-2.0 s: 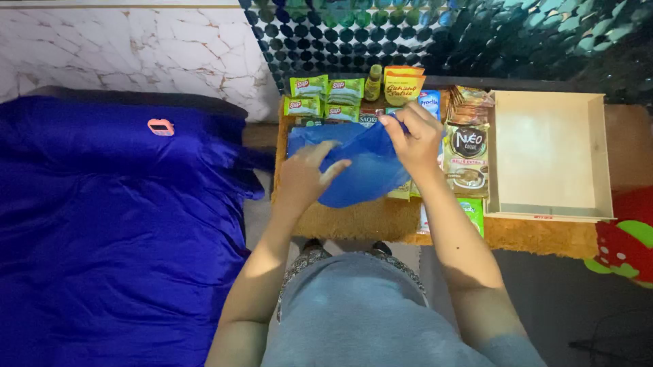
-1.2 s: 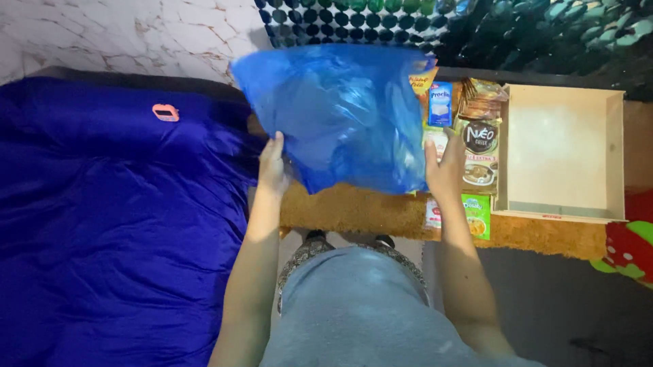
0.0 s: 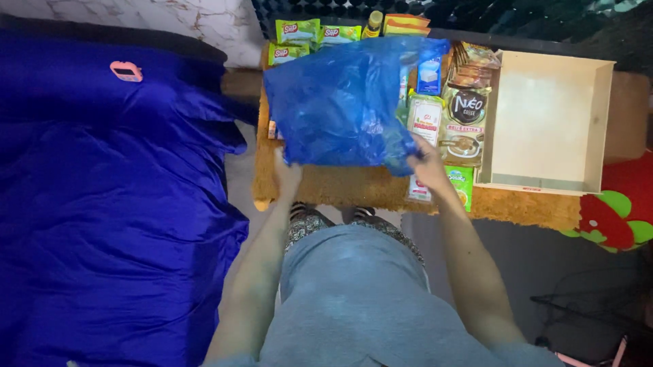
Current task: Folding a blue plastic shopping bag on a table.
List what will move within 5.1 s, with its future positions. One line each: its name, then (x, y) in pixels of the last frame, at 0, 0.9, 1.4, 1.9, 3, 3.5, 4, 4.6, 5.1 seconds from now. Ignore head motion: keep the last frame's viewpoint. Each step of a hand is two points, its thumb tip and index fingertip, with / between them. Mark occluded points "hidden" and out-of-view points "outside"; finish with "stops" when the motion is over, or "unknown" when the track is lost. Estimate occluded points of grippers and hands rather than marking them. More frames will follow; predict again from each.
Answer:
blue plastic shopping bag: (344, 102) (375, 102) (372, 113) (373, 128) (359, 127) (349, 124) (342, 116) (348, 118) (348, 121)
left hand: (291, 159)/(284, 147) (314, 170)/(312, 151) (299, 133)/(314, 139) (286, 113)/(299, 104) (307, 187)/(313, 187) (310, 191)/(312, 201) (289, 186)/(293, 193) (291, 182)/(296, 175) (287, 178)/(294, 174)
right hand: (410, 160)/(412, 131) (399, 160)/(410, 132) (346, 180)/(330, 162) (348, 208)/(335, 186) (360, 183)/(357, 189) (350, 167)/(346, 166) (448, 116)/(443, 110) (307, 195)/(290, 173) (420, 151)/(416, 138)

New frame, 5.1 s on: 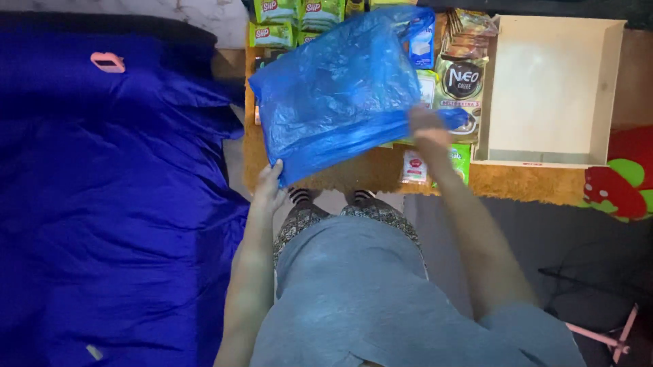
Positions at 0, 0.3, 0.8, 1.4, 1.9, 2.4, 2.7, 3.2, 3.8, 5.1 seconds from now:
blue plastic shopping bag: (342, 94) (357, 91) (363, 95) (366, 98) (340, 100) (346, 93) (343, 101) (347, 116) (344, 110) (300, 118)
left hand: (280, 159)/(288, 155) (283, 155)/(290, 152) (306, 162)/(314, 160) (302, 165)/(308, 162) (288, 168)/(295, 163) (300, 161)/(309, 152) (278, 136)/(287, 132) (290, 143)/(288, 134) (285, 155)/(284, 161) (225, 94)/(229, 93)
right hand: (421, 122)/(416, 108) (470, 110)/(470, 87) (323, 183)/(307, 148) (470, 124)/(473, 100) (375, 145)/(366, 127) (323, 170)/(309, 147) (316, 181)/(297, 163) (271, 55)/(281, 35) (277, 8)/(302, 13) (393, 104)/(390, 82)

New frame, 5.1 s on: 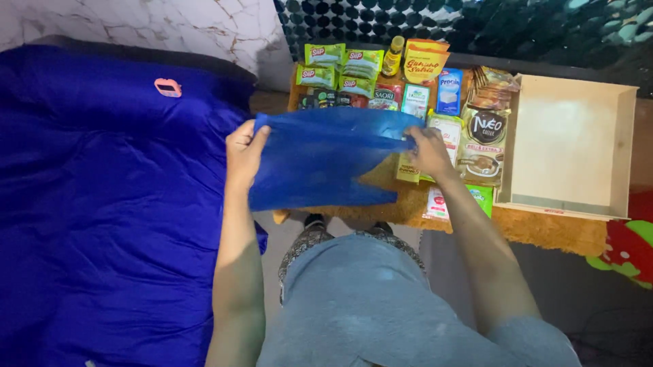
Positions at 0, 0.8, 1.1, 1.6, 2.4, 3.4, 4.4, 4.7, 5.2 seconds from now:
blue plastic shopping bag: (326, 155) (353, 158) (340, 168) (352, 161) (343, 164) (341, 148) (375, 144) (379, 142) (373, 148)
left hand: (269, 127)/(272, 127) (301, 141)/(300, 135) (301, 139)/(300, 141) (281, 125)/(286, 127) (254, 121)/(261, 130) (258, 101)/(263, 105) (314, 203)/(319, 200) (326, 204)/(325, 199) (310, 205)/(308, 196)
right hand: (407, 152)/(406, 133) (357, 132)/(366, 87) (327, 138)/(338, 118) (454, 114)/(467, 119) (443, 119)/(456, 121) (439, 106)/(461, 103) (412, 192)/(413, 185) (336, 198)/(328, 176) (454, 183)/(455, 164)

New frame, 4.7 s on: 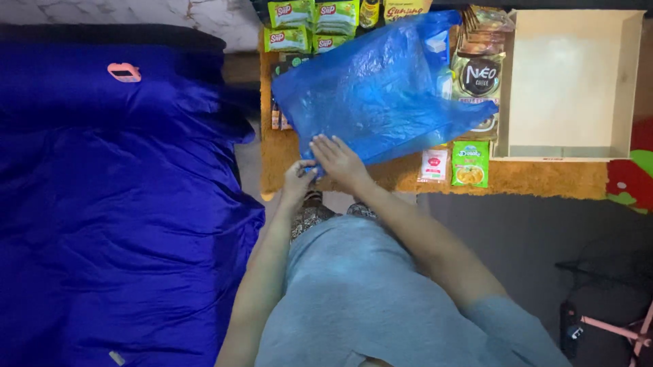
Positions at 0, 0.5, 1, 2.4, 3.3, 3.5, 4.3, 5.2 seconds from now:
blue plastic shopping bag: (367, 94) (361, 101) (365, 99) (364, 103) (360, 111) (358, 104) (342, 99) (324, 98)
left hand: (316, 169)/(315, 163) (300, 172)/(297, 162) (313, 177)/(303, 150) (309, 168)/(298, 142) (306, 163)/(308, 127) (310, 173)/(319, 136) (288, 118)/(265, 98) (228, 68)/(238, 82)
right hand: (325, 163)/(312, 142) (454, 132)/(455, 109) (333, 168)/(328, 142) (440, 132)/(446, 113) (328, 103)/(323, 88) (277, 41)/(274, 21) (262, 17)/(283, 22) (465, 78)/(477, 55)

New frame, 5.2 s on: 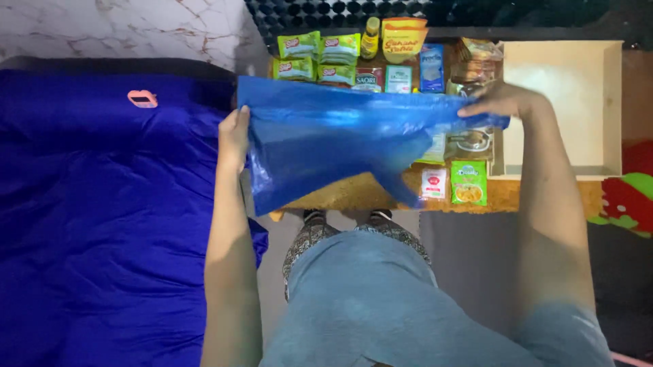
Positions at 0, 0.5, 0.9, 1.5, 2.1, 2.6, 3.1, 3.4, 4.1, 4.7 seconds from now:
blue plastic shopping bag: (332, 135) (359, 157) (356, 158) (361, 154) (370, 150) (372, 150) (378, 148) (366, 150) (373, 147) (367, 145)
left hand: (246, 108)/(254, 120) (278, 151)/(274, 156) (305, 208)/(304, 216) (299, 196)/(311, 201) (301, 192)/(306, 206) (321, 211)/(312, 203) (320, 203)/(329, 206) (307, 202)/(310, 213) (310, 195)/(309, 193) (315, 203)/(317, 208)
right hand: (459, 118)/(469, 99) (423, 105)/(424, 88) (348, 190)/(352, 158) (349, 217)/(337, 196) (463, 165)/(458, 152) (402, 199)/(392, 180) (346, 209)/(334, 190) (447, 172)/(444, 163) (364, 200)/(356, 194) (350, 192)/(350, 186)

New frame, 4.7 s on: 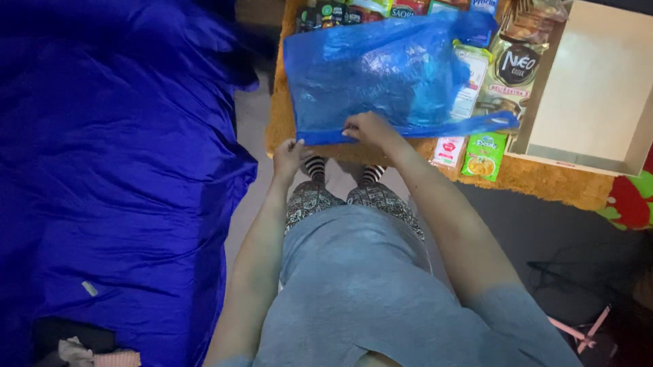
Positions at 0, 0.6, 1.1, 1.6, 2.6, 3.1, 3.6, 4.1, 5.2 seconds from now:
left hand: (302, 140)/(304, 145) (296, 139)/(297, 144) (303, 140)/(303, 136) (306, 136)/(310, 144) (296, 136)/(300, 137) (300, 138)/(304, 138) (303, 139)/(309, 137) (293, 138)/(299, 136) (298, 138)/(302, 131)
right hand: (343, 134)/(345, 127) (454, 130)/(458, 123) (317, 136)/(308, 112) (325, 141)/(318, 118) (469, 132)/(466, 118) (485, 121)/(495, 105) (322, 149)/(306, 126) (430, 125)/(422, 109) (355, 150)/(346, 141)

